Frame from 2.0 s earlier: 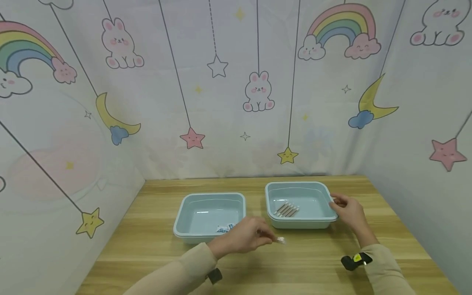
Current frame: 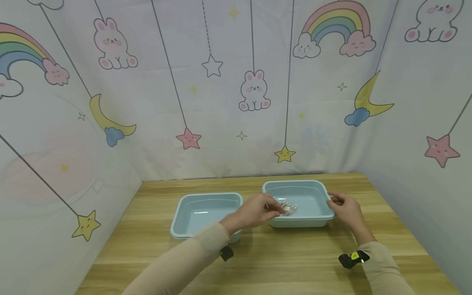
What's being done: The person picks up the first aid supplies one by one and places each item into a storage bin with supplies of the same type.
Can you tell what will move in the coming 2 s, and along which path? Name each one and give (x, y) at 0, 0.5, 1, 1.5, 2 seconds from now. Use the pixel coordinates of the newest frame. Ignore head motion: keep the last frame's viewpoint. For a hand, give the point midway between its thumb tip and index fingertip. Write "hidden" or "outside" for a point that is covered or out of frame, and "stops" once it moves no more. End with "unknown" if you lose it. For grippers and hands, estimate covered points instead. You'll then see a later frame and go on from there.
small packet of cotton swabs: (283, 211) (284, 207) (285, 204) (293, 208) (293, 208)
left hand: (277, 212) (278, 208) (280, 206) (280, 202) (276, 204)

